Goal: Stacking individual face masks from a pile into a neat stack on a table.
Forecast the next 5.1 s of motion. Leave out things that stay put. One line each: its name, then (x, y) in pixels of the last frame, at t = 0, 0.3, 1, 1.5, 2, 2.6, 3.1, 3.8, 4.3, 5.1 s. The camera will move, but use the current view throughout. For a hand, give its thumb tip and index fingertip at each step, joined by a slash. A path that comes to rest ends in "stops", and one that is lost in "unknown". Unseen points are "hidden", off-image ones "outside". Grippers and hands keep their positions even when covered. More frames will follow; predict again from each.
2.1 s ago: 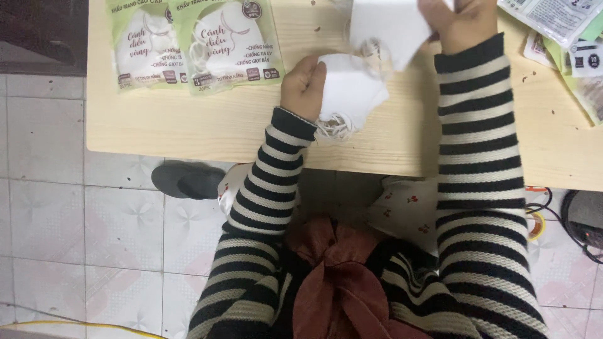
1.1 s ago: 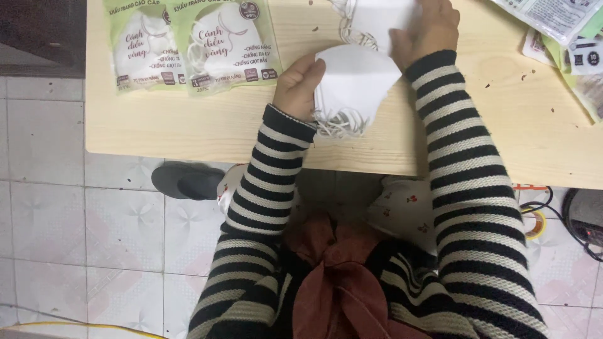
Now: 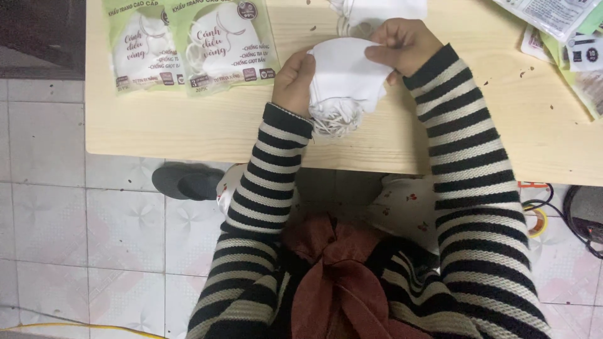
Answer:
white face mask: hidden (375, 11) (364, 20) (376, 45) (350, 77) hidden hidden hidden hidden hidden
white face mask: hidden hidden hidden hidden (378, 9) (386, 12) (403, 18) (346, 70) hidden hidden
white face mask: hidden hidden hidden hidden hidden hidden hidden hidden (384, 12) (369, 41)
left hand: (311, 56)/(319, 49) (317, 62)/(322, 48) (320, 58)/(325, 53) (318, 65)/(320, 49) (323, 68)/(320, 45) (321, 77)/(336, 71) (326, 62)/(333, 66) (317, 69)/(309, 86) (319, 72)/(325, 69) (307, 56)/(315, 48)
right hand: (366, 51)/(374, 50) (367, 42)/(377, 45) (389, 25)/(400, 25) (402, 21)/(402, 26) (371, 53)/(376, 55) (409, 7)/(416, 3) outside (389, 22)/(393, 27) (398, 5)/(418, 9) (398, 14)/(410, 20)

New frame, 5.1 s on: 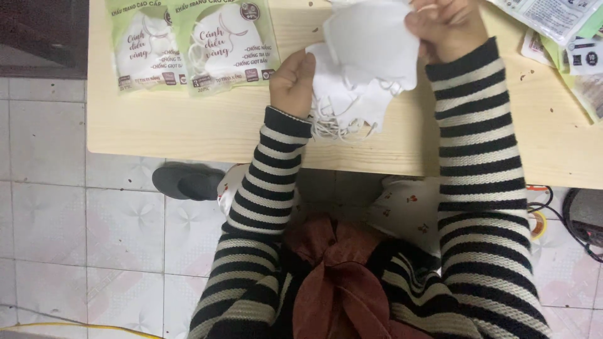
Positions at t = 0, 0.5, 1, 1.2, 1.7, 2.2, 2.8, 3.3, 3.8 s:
stack of white face masks: (343, 99) (343, 104) (343, 104) (343, 104) (340, 93) (350, 102) (333, 99) (388, 19) (386, 18)
stack of white face masks: hidden hidden hidden hidden hidden hidden (285, 38) (326, 67) (331, 76)
white face mask: (373, 42) (361, 52) (346, 53) (345, 54) (321, 57) hidden hidden hidden hidden
white face mask: hidden hidden hidden hidden (379, 33) (348, 70) hidden hidden hidden
left hand: (310, 57)/(318, 49) (301, 54)/(313, 47) (295, 52)/(306, 43) (301, 52)/(315, 47) (290, 53)/(293, 40) (316, 56)/(318, 45) (251, 47)/(256, 40) (302, 59)/(310, 44) (315, 61)/(322, 49)
right hand: (402, 16)/(414, 22) (392, 24)/(398, 21) (380, 28)/(390, 25) (380, 27)/(389, 24) outside (368, 40)/(377, 42) (330, 104)/(335, 56) (401, 15)/outside (403, 19)/outside

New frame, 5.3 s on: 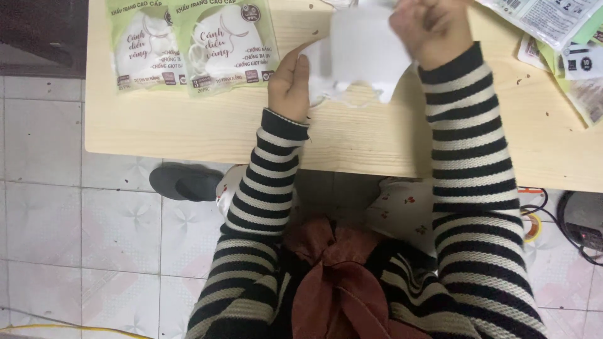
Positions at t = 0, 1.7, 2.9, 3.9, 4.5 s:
stack of white face masks: (325, 73) (324, 75) (354, 91) (355, 86) (338, 76)
left hand: (301, 57)/(311, 41) (298, 57)/(308, 45) (323, 64)/(332, 51) (334, 73)/(340, 58) (315, 65)/(319, 48)
right hand: (392, 11)/(390, 20) (385, 30)/(386, 29) (374, 63)/(374, 55) (403, 24)/outside outside

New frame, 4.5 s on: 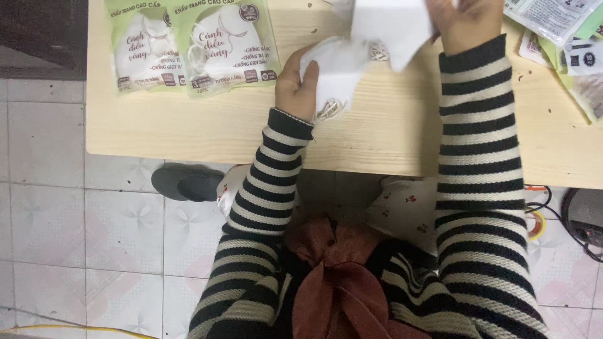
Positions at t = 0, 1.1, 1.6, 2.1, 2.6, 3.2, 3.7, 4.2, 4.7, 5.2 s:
stack of white face masks: (336, 75) (352, 81) (353, 82) (340, 75) (342, 78) (345, 78) (338, 74) (338, 76) (343, 72) (342, 72)
white face mask: (392, 24) (355, 78) hidden hidden hidden hidden hidden hidden hidden hidden
white face mask: hidden (391, 14) (391, 14) (399, 19) (348, 60) hidden hidden hidden hidden hidden
white face mask: hidden hidden hidden hidden hidden (391, 14) (402, 15) (348, 55) hidden hidden
left hand: (313, 64)/(317, 47) (324, 65)/(330, 48) (324, 65)/(330, 48) (316, 64)/(320, 47) (311, 57)/(315, 39) (319, 62)/(320, 46) (315, 62)/(316, 45) (307, 56)/(306, 39) (315, 60)/(315, 45) (316, 60)/(316, 44)
right hand: outside (410, 18)/outside (413, 17)/outside outside (375, 39)/(385, 43) (409, 19)/outside outside (382, 34)/(395, 39) (411, 15)/outside (408, 22)/outside

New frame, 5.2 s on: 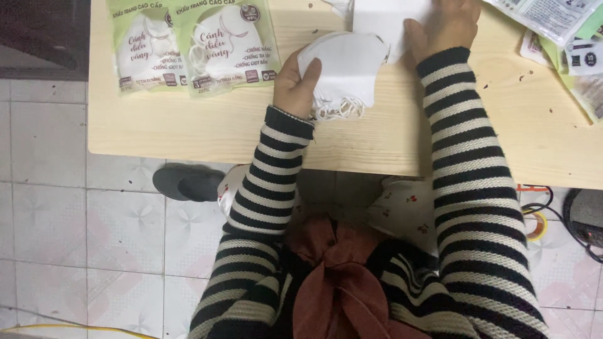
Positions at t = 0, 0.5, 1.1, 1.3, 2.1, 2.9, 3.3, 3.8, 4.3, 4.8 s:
stack of white face masks: (343, 73) (337, 71) (340, 76) (342, 71) (338, 72) (350, 77) (351, 80) (350, 80) (347, 80) (343, 89)
white face mask: (386, 14) (393, 16) (344, 59) hidden hidden hidden hidden hidden hidden hidden
white face mask: hidden hidden hidden hidden (407, 18) (354, 72) hidden hidden hidden hidden
white face mask: hidden hidden hidden hidden hidden hidden (396, 15) (414, 15) (351, 71) hidden
left hand: (317, 60)/(317, 45) (312, 60)/(312, 45) (312, 58)/(310, 42) (315, 61)/(314, 45) (314, 63)/(313, 46) (322, 67)/(321, 48) (326, 69)/(325, 48) (323, 68)/(322, 48) (319, 64)/(318, 46) (319, 71)/(320, 48)
right hand: (409, 23)/outside outside (372, 49)/(387, 47) (407, 18)/(411, 23) outside (409, 13)/(411, 19) (414, 29)/(442, 2) outside (371, 49)/(383, 52) (350, 96)/(358, 61)

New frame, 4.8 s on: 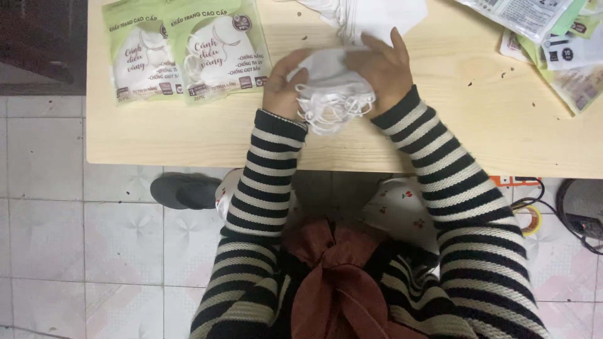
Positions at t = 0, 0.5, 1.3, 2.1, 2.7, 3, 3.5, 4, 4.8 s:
stack of white face masks: (332, 89) (338, 91) (339, 90) (341, 65) (330, 91) (331, 94) stops
left hand: (308, 73)/(308, 51) (292, 51)/(321, 60) (325, 87)/(331, 66) (317, 52)/(299, 26) (304, 41)/(324, 73) (307, 41)/(333, 80) (312, 39)/(337, 76) (312, 41)/(347, 62) (313, 40)/(341, 59)
right hand: (339, 96)/(345, 62) (324, 84)/(330, 83) (337, 98)/(348, 66) (349, 68)/(355, 59) (355, 90)/(342, 77) (349, 94)/(342, 84) (346, 93)/(354, 78) (346, 95)/(344, 84) (345, 97)/(344, 80)

